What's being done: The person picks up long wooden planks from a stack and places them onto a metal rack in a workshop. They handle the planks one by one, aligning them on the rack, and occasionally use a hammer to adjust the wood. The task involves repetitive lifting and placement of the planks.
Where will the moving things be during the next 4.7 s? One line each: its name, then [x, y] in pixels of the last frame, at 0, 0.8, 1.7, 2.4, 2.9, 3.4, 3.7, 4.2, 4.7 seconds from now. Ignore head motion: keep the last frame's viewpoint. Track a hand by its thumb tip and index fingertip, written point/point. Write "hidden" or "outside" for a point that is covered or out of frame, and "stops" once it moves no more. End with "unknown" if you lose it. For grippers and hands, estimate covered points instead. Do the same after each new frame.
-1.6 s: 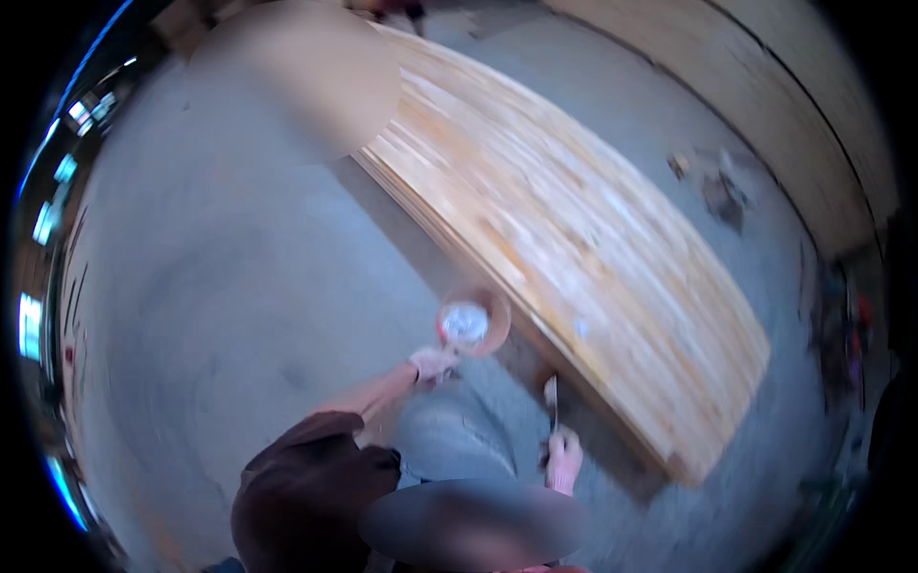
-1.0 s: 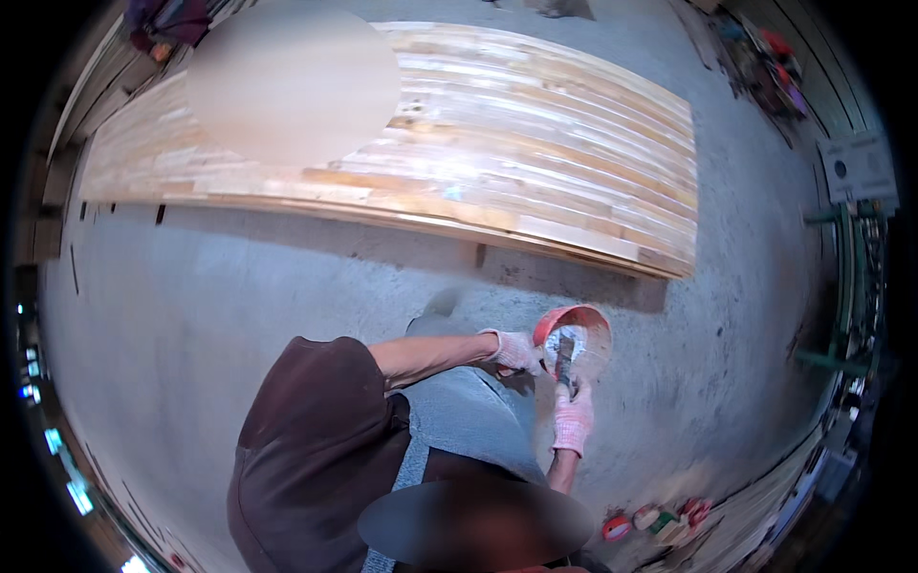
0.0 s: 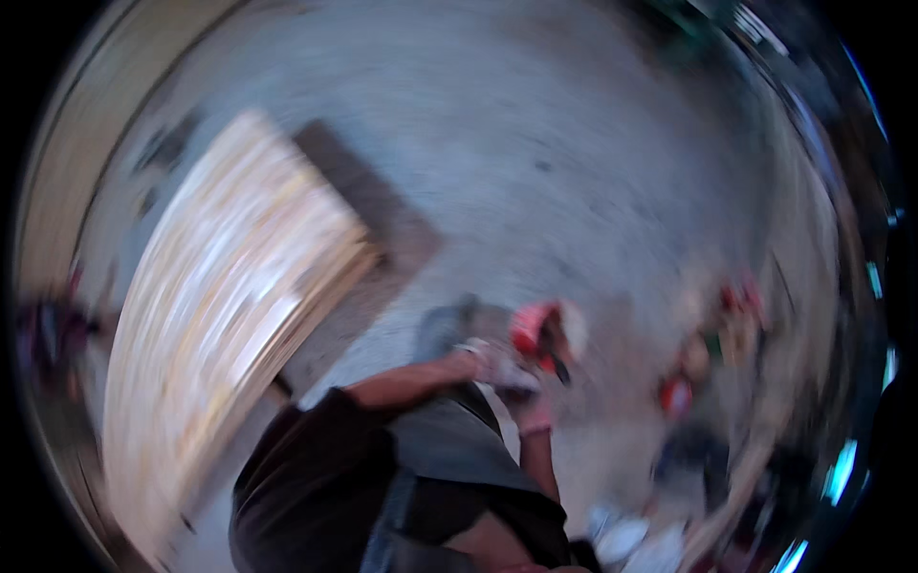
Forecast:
red handled pot of putty: [546, 331] [662, 299] [690, 290] hidden hidden hidden hidden hidden hidden
putty knife: [555, 358] [664, 312] hidden hidden hidden hidden hidden hidden hidden
left hand: [534, 390]/[524, 375] [528, 237]/[520, 253] [656, 133]/[644, 144] [696, 113]/[686, 120] [723, 89]/[717, 95] [728, 100]/[722, 101] [730, 91]/[727, 91] [740, 59]/[736, 59] [730, 54]/[730, 57]
right hand: [506, 378]/[503, 370] [652, 299]/[644, 302] [678, 271]/[675, 274] [743, 198]/[738, 198] [753, 174]/[751, 177] [781, 141]/[779, 143] [778, 112]/[776, 112] [760, 104]/[759, 105] [766, 72]/[765, 73]

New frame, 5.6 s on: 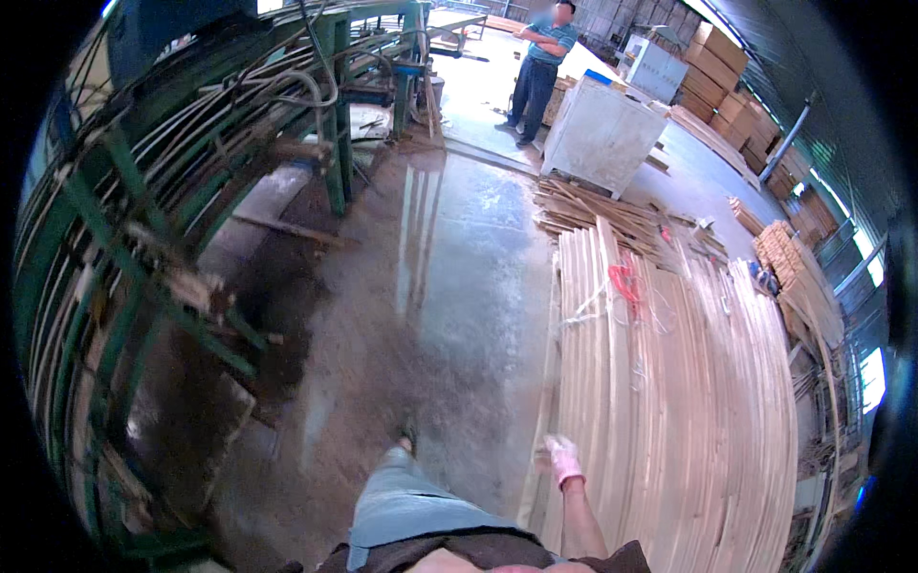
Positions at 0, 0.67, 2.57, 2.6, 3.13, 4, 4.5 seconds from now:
left hand: [347, 538]/[345, 538] [407, 234]/[404, 246] [485, 84]/[484, 89] [489, 82]/[488, 87] [505, 61]/[503, 65] [484, 48]/[481, 49] [455, 58]/[457, 58]
right hand: [547, 445]/[545, 444] [524, 307]/[520, 314] [540, 147]/[540, 150] [538, 145]/[538, 148] [526, 90]/[526, 93] [506, 99]/[508, 102] [493, 71]/[492, 73]

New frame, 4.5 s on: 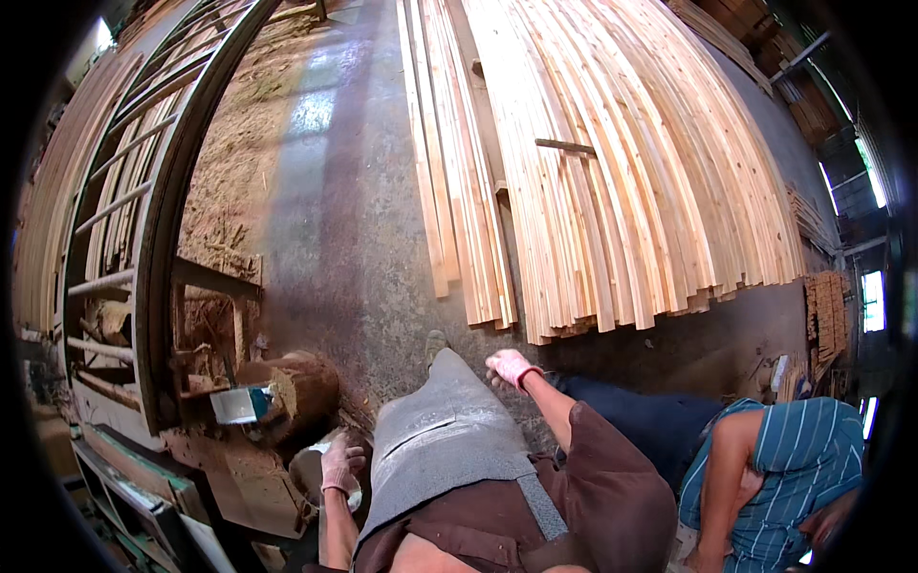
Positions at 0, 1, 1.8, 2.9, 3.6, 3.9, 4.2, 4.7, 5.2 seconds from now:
long wooden plank: [420, 158] [420, 158] [425, 200] [383, 87] [288, 69] [276, 79] [294, 99] [285, 37] [255, 33]
left hand: [339, 440]/[349, 450] [331, 230]/[333, 243] [372, 239]/[382, 225] [371, 168]/[393, 190] [261, 229]/[265, 240] [235, 290]/[238, 302] [250, 344]/[250, 353] [191, 249]/[200, 264] [212, 105]/[218, 115]
right hand: [487, 363]/[487, 370] [423, 372]/[420, 377] [440, 296]/[454, 302] [366, 248]/[387, 255] [410, 243]/[423, 249] [326, 196]/[340, 200] [282, 152]/[287, 166] [266, 99]/[268, 105] [223, 103]/[222, 117]

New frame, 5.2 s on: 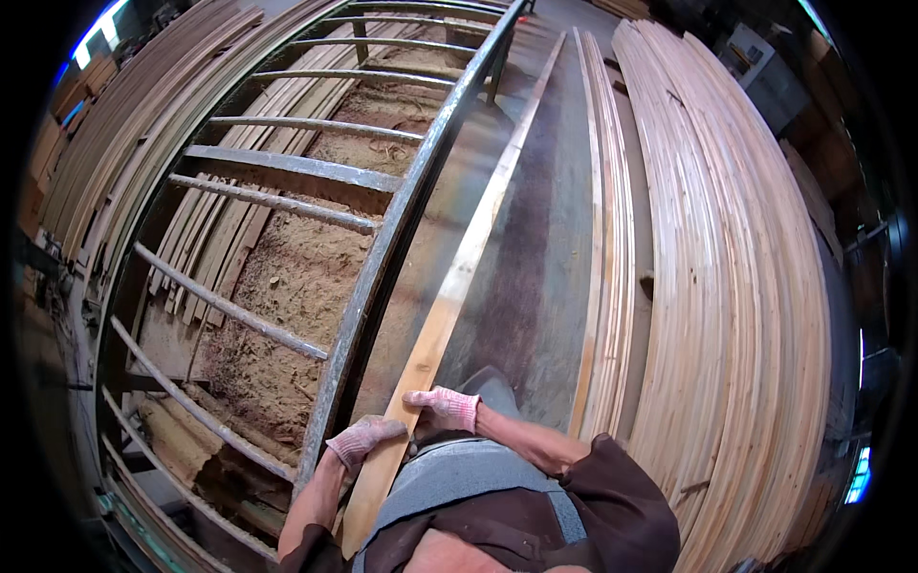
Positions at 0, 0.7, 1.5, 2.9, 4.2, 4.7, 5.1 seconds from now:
long wooden plank: [478, 236] [485, 166] [499, 131] [337, 171] [203, 271] stops
left hand: [402, 425]/[408, 434] [377, 542]/[364, 538] [407, 539]/[397, 537] [275, 510]/[280, 513] [400, 527]/[404, 525] [474, 544]/[473, 535] [477, 467]/[465, 461]
right hand: [410, 394]/[401, 402] [479, 239]/[461, 252] [490, 228]/[468, 252] [320, 264]/[315, 280] [216, 435]/[222, 434] outside outside

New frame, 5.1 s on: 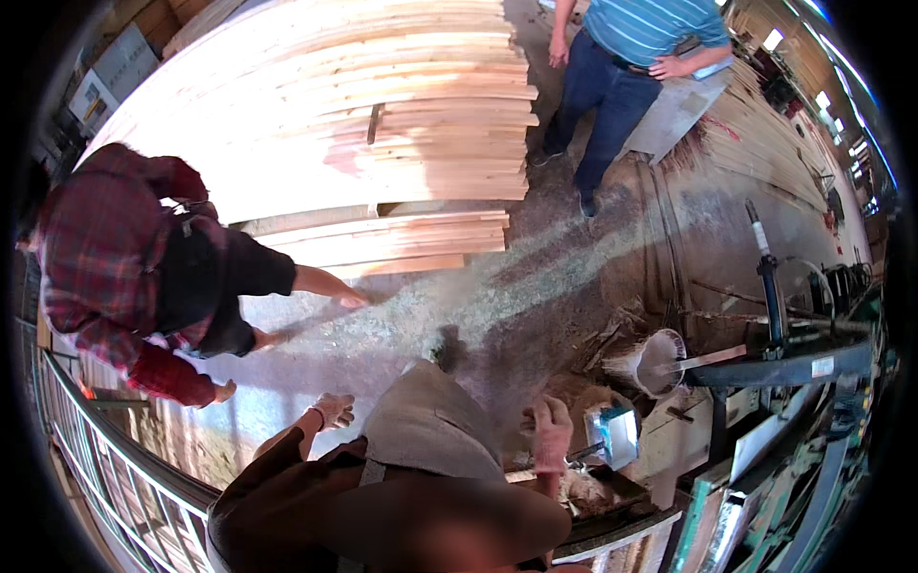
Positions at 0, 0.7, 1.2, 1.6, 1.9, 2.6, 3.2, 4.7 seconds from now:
long wooden plank: hidden [352, 186] [352, 186] [368, 199] [351, 188] [262, 212] [209, 357] [131, 378]
left hand: [346, 401]/[346, 413] [412, 284]/[415, 298] [460, 259]/[442, 257] [446, 242]/[433, 240] [449, 241]/[438, 242] [356, 224]/[369, 220] [583, 390]/[588, 392] [558, 378]/[552, 390]
right hand: [536, 405]/[534, 400] [502, 249]/[502, 255] [482, 217]/[486, 210] [465, 220]/[463, 205] [469, 217]/[468, 207] [422, 225]/[427, 223] [347, 371]/[363, 377] [222, 361]/[234, 383]

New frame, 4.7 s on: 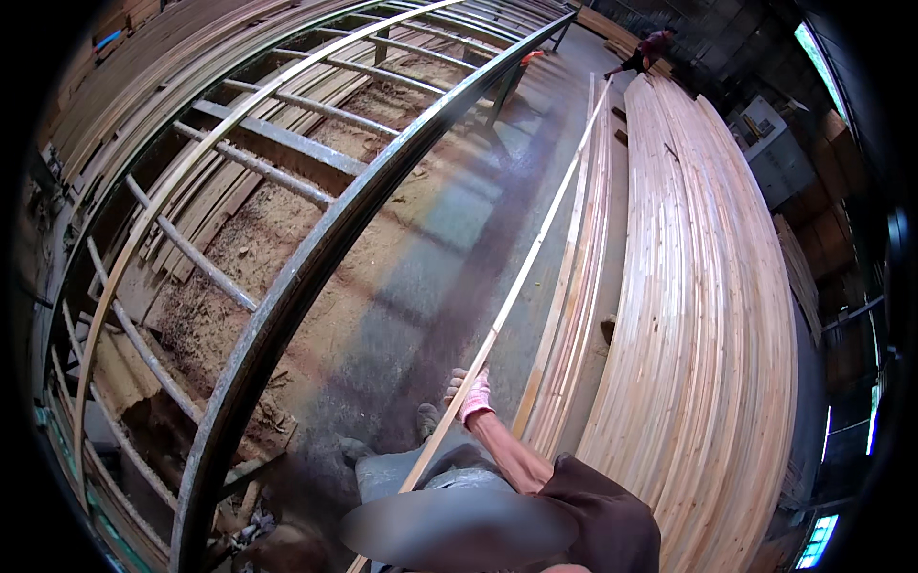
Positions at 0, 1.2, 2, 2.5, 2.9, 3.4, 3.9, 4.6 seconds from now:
long wooden plank: [531, 258] [346, 124] [379, 87] [407, 97] [354, 167] stops
long wooden plank: [564, 272] [564, 272] [564, 272] [564, 272] [564, 272] [564, 272] [500, 434] [547, 385]
left hand: outside [187, 530]/[174, 519] [201, 378]/[190, 338] [231, 381]/[222, 372] [240, 319]/[239, 298] [406, 472]/[404, 455] [432, 484]/[448, 465] [500, 442]/[493, 459]
right hand: [490, 364]/[460, 373] [320, 211]/[306, 221] [321, 179]/[318, 173] [341, 199]/[344, 189] [447, 411]/[450, 418] [467, 555]/[459, 559] [476, 539]/[469, 545] [481, 531]/[479, 534]

